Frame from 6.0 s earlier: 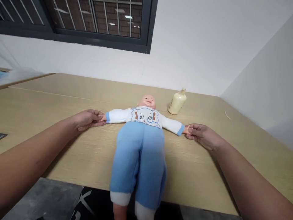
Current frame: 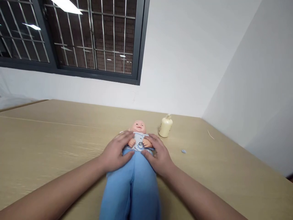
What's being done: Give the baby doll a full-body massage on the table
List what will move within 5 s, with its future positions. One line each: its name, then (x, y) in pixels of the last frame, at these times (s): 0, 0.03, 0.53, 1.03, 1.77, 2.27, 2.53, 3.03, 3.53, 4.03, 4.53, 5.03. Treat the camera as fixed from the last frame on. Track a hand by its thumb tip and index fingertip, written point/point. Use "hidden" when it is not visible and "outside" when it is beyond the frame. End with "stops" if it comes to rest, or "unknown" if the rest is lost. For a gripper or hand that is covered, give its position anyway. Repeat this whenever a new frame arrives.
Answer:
baby doll in blue and white outfit: (136, 159) (136, 159) (135, 156) (135, 156) (134, 156) (134, 156) (135, 155) (134, 155) (135, 153) (137, 154) (136, 151) (137, 151)
left hand: (132, 149)/(135, 133) (133, 152)/(138, 135) (112, 131)/(110, 131) (112, 132)/(109, 134) (116, 133)/(113, 130) (113, 132)/(110, 132) (129, 151)/(130, 134) (114, 131)/(112, 130) (113, 131)/(112, 133) (127, 151)/(131, 136) (110, 131)/(103, 135) (126, 148)/(128, 134)
right hand: (144, 151)/(145, 138) (142, 154)/(144, 138) (162, 137)/(164, 131) (161, 140)/(165, 131) (158, 141)/(161, 131) unknown

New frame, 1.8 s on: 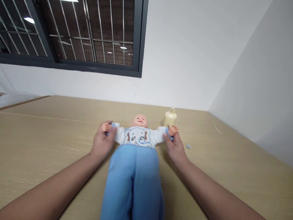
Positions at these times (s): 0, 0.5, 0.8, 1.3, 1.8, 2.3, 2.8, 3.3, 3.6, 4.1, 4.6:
baby doll in blue and white outfit: (136, 153) (136, 153) (137, 152) (136, 152) (137, 150) (139, 151) (138, 148) (139, 148) stops
left hand: (116, 130)/(114, 126) (113, 129)/(110, 129) (130, 149)/(130, 130) (115, 128)/(113, 126) (113, 127)/(112, 129) (128, 148)/(132, 132) (110, 127)/(103, 132) (127, 145)/(129, 130) (127, 142)/(128, 130) (109, 126)/(106, 131) (125, 143)/(127, 130)

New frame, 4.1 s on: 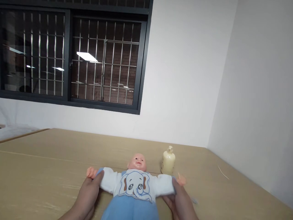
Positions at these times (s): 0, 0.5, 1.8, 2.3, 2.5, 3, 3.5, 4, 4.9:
baby doll in blue and white outfit: (133, 198) (134, 199) (135, 193) (134, 194) (134, 194) (136, 194) (140, 200) (139, 198) (141, 197)
left hand: (104, 170)/(100, 176) (119, 194)/(124, 175) (120, 197)/(128, 177) (111, 169)/(108, 171) (106, 168)/(101, 167) (104, 183)/(109, 174) outside outside outside
right hand: (173, 177)/(168, 174) (149, 213)/(152, 181) (143, 219)/(146, 189) (168, 177)/(169, 171) (172, 175)/(171, 171) (170, 176)/(173, 173) (162, 182)/(169, 168) (148, 205)/(151, 175) unknown

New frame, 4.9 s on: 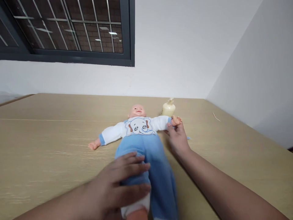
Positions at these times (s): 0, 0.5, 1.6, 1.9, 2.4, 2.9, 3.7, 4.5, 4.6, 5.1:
left hand: (137, 211)/(152, 191) (138, 202)/(153, 194) (133, 212)/(155, 212) (129, 177)/(148, 177) (134, 183)/(147, 176) (136, 219)/(157, 214) (135, 179)/(146, 172) (138, 197)/(154, 193) (132, 176)/(147, 172) (134, 190)/(149, 187)

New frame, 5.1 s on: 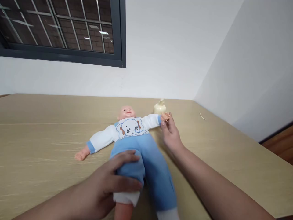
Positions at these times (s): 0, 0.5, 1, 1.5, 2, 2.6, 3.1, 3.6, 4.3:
left hand: (125, 192)/(140, 187) (127, 200)/(143, 196) (124, 158)/(130, 145) outside/(149, 206) (126, 183)/(139, 174) (124, 171)/(136, 161) outside/(148, 209) (114, 218)/(139, 219) (115, 142)/(114, 138)
right hand: (158, 126)/(166, 113) (153, 131)/(160, 115) (139, 152)/(139, 127) (160, 122)/(161, 118) (143, 139)/(146, 121) (145, 135)/(153, 117) (163, 121)/(161, 121) unknown

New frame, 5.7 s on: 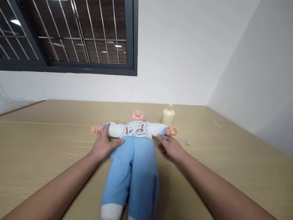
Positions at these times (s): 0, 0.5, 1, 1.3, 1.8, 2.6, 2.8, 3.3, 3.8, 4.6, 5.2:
left hand: (123, 139)/(108, 125) (126, 140)/(108, 124) (126, 144)/(119, 125) (127, 145)/(133, 133) (127, 143)/(113, 122) (129, 143)/(131, 133) (128, 142)/(125, 129) (127, 143)/(120, 127) (128, 143)/(131, 132) (126, 142)/(122, 128) (127, 142)/(124, 130)
right hand: (157, 134)/(158, 143) (134, 198)/(135, 177) outside/(119, 208) (142, 151)/(134, 145) (123, 212)/(122, 205) (141, 157)/(137, 151) (140, 167)/(135, 159) outside/(120, 218) (144, 157)/(137, 152) (124, 213)/(121, 205) (140, 169)/(132, 155)

